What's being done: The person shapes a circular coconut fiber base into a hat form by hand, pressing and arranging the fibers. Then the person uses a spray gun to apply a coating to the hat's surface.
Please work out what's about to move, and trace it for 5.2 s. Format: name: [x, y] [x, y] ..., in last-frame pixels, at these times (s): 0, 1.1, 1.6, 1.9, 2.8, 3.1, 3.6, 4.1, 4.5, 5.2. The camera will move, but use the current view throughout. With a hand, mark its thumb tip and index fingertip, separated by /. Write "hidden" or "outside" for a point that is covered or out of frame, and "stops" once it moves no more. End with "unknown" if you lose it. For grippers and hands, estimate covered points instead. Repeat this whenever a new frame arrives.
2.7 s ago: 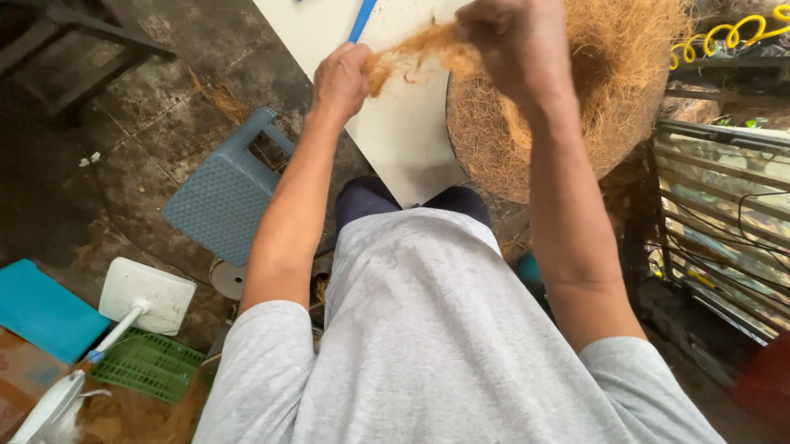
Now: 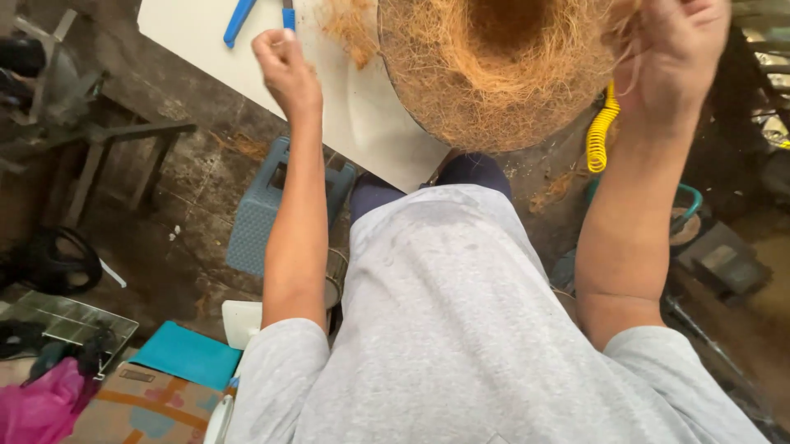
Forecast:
coconut fiber hat form on round base: [504, 27] [521, 34] [550, 29] stops
tuft of long coconut fibers: [620, 31] [601, 33] [550, 65] [542, 56] [562, 26] [520, 59] [522, 74] [518, 72] [521, 81] [522, 82]
left hand: [285, 37]/[287, 40] [432, 130]/[419, 129] [533, 56]/[526, 54] [501, 42]/[503, 40] [344, 65]/[318, 34] [515, 71]/[526, 9] [486, 61]/[496, 66] [482, 47]/[487, 69] [502, 95]/[523, 54] [496, 96]/[490, 102]
right hand: outside [613, 47]/[619, 40] [568, 62]/[580, 58] [584, 51]/[586, 39] [581, 36]/[596, 33] [536, 57]/[548, 48] [561, 58]/[559, 66] [567, 63]/[540, 53] [543, 87]/[531, 82] [547, 85]/[546, 80]

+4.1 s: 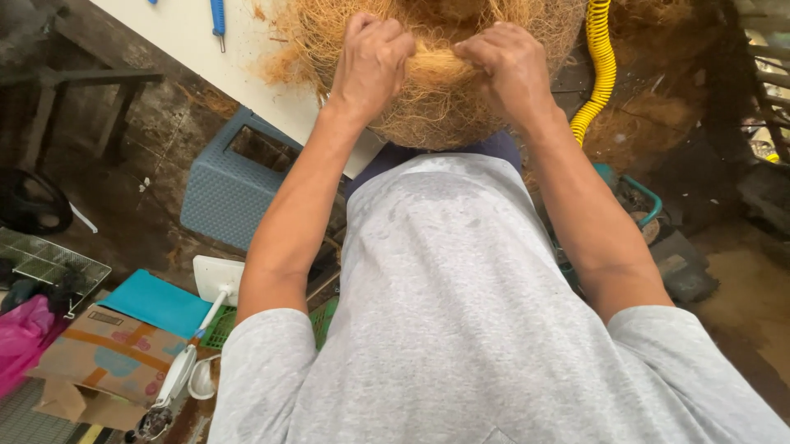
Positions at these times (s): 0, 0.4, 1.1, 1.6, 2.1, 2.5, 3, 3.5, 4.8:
coconut fiber hat form on round base: [442, 27] [442, 27] [442, 27] [442, 27] [442, 27] [442, 27] [442, 27] [442, 27] [443, 47]
tuft of long coconut fibers: [436, 67] [442, 76] [445, 76] [454, 73] [432, 74] [427, 79] hidden hidden hidden
left hand: [397, 35]/[405, 59] [421, 89]/[440, 48] [416, 90]/[412, 94] [412, 85]/[430, 83] [407, 69]/[411, 81] [403, 78]/[405, 82] [404, 75]/[408, 78] [410, 56]/[409, 59] unknown
right hand: [489, 62]/[458, 49] [468, 84]/[455, 78] [474, 82]/[471, 77] [490, 78]/[477, 73] [468, 89]/[446, 80] [451, 101]/[440, 91] [432, 78]/[435, 82] [420, 86]/[423, 71] [451, 109]/[459, 118]

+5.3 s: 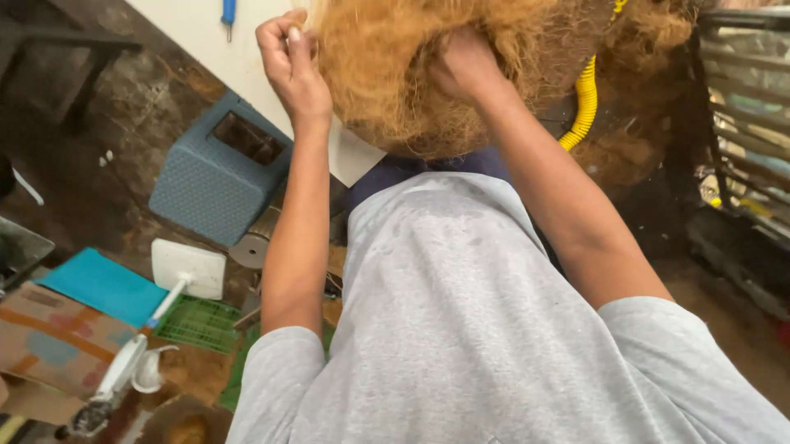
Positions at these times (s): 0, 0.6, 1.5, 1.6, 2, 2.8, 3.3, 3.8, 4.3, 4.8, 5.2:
coconut fiber hat form on round base: [451, 43] [474, 11] [460, 11] [463, 8] outside outside stops
left hand: [290, 34]/[295, 26] [294, 73]/[295, 72] [337, 51]/[303, 27] [343, 46]/[310, 25] [394, 11]/outside [465, 23]/[461, 15] outside [480, 21]/[483, 27] [475, 40]/[456, 38] outside [460, 27]/[457, 23]
right hand: [443, 62]/[452, 71] [477, 8]/[465, 17] outside [593, 1]/outside [570, 46]/[613, 7] [702, 32]/[710, 0] outside outside outside outside [473, 25]/outside

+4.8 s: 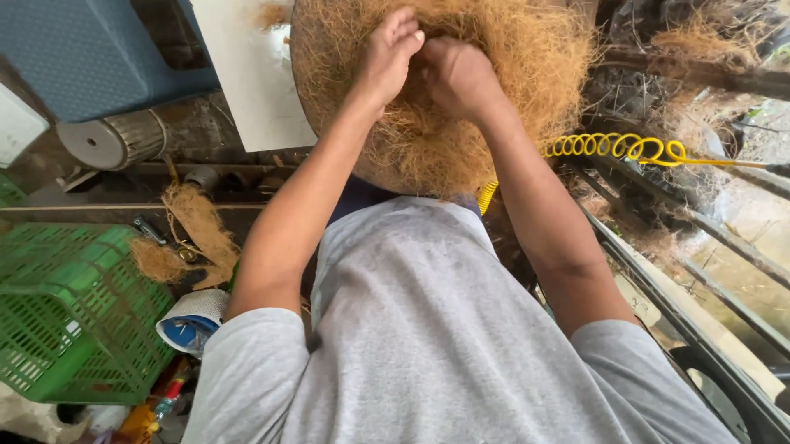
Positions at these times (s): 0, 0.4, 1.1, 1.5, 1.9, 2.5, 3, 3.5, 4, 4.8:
coconut fiber hat form on round base: [432, 68] [432, 68] [432, 68] [432, 68] [434, 66] [438, 71] [434, 62] [479, 57] [581, 81] [596, 39]
yellow coiled air hose: [565, 146] [565, 146] [565, 146] [565, 146] [565, 146] [565, 146] [565, 146] [565, 146] [565, 146] [626, 284]
left hand: [421, 39]/[415, 12] [414, 93]/[414, 88] [411, 59]/[428, 51] [413, 33]/[407, 34] [382, 158]/[373, 156] [363, 124]/[360, 103] [322, 114]/[300, 95] [373, 136]/[382, 106] [450, 168]/[446, 171] [495, 167]/[488, 174]
right hand: [429, 71]/[429, 70] [423, 100]/[422, 64] [442, 85]/[437, 96] [435, 57]/[439, 33] [586, 27]/outside [546, 97]/[552, 77] [525, 104]/[540, 85] [600, 186]/[594, 174] outside outside

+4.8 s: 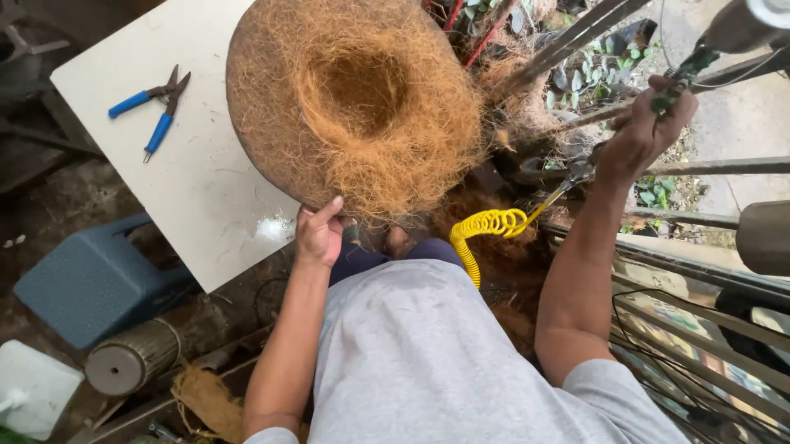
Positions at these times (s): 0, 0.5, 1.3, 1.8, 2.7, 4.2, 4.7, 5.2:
coconut fiber hat form on round base: [352, 99] [335, 67] [305, 28] [311, 39] [316, 90] [334, 78] [315, 92] [313, 104]
green spray gun with metal cup: [681, 76] [736, 96] [419, 117] [409, 126] [386, 139] [392, 125] [441, 129] [432, 134]
yellow coiled air hose: [479, 227] [481, 220] [407, 264] [398, 257] [388, 261] [388, 252] [378, 244] [379, 240]
left hand: [341, 199]/[336, 205] [315, 180]/[306, 155] [300, 124]/[286, 100] [304, 129]/[290, 107] [305, 165]/[292, 148] [317, 160]/[309, 143] [303, 164]/[280, 171] [300, 182]/[274, 191]
right hand: [654, 93]/[650, 88] [687, 97]/[775, 98] [393, 133]/[393, 141] [383, 134]/[379, 141] [370, 156]/[372, 164] [374, 141]/[381, 153] [418, 142]/[414, 146] [411, 145]/[408, 154]

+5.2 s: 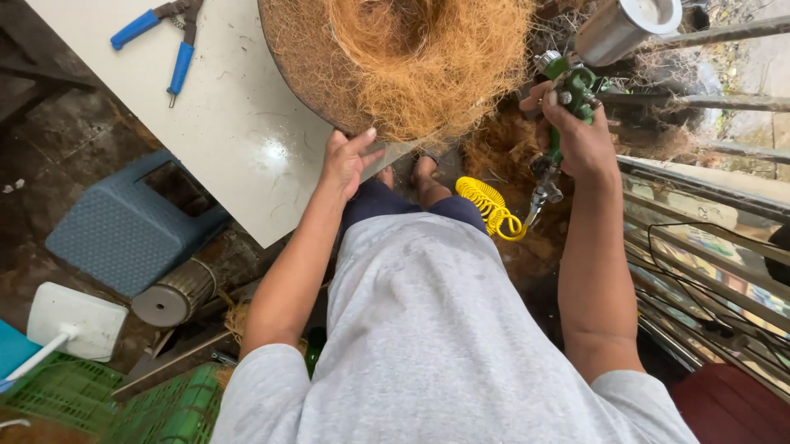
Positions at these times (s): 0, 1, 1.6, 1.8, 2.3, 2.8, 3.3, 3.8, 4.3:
coconut fiber hat form on round base: [389, 27] [392, 42] [392, 42] [392, 42] [394, 36] [392, 49] [392, 49] [394, 43] [404, 56]
green spray gun with metal cup: [575, 81] [557, 104] [546, 98] [549, 98] [559, 94] [548, 109] [532, 98] [513, 96] [475, 107]
yellow coiled air hose: [489, 206] [488, 204] [484, 210] [485, 209] [486, 212] [485, 221] stops
left hand: [374, 131]/[342, 141] [401, 56]/[374, 57] [389, 76]/[360, 64] [386, 81]/[359, 65] [290, 26]/[230, 13] [359, 44]/[357, 63] [346, 21]/[340, 48] [343, 48]/[259, 24] [372, 51]/[296, 16]
right hand: [544, 95]/[531, 104] [528, 115]/[516, 118] [522, 114]/[512, 112] [523, 115]/[514, 113] [527, 113]/[520, 119] [520, 123]/[510, 127] [506, 113]/[496, 120] [490, 113]/[483, 116] [455, 127]/[466, 136]

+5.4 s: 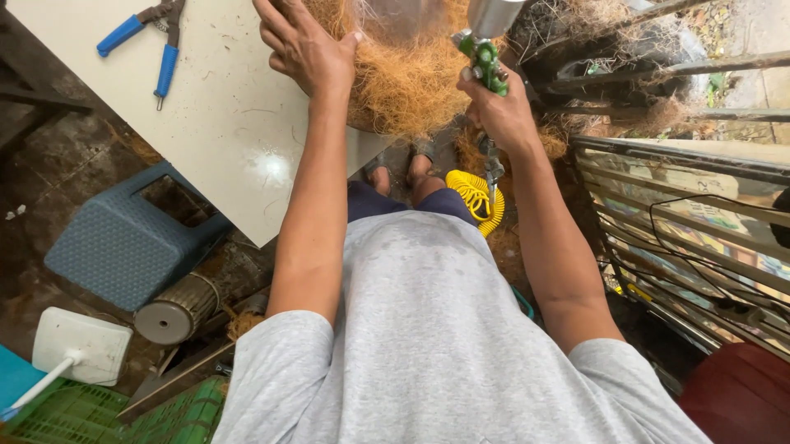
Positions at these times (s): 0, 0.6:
coconut fiber hat form on round base: [389, 31] [369, 10]
green spray gun with metal cup: [484, 54] [530, 65]
left hand: [357, 33]/outside [386, 111]/[328, 100]
right hand: [462, 76]/[465, 83] [501, 79]/[500, 87]

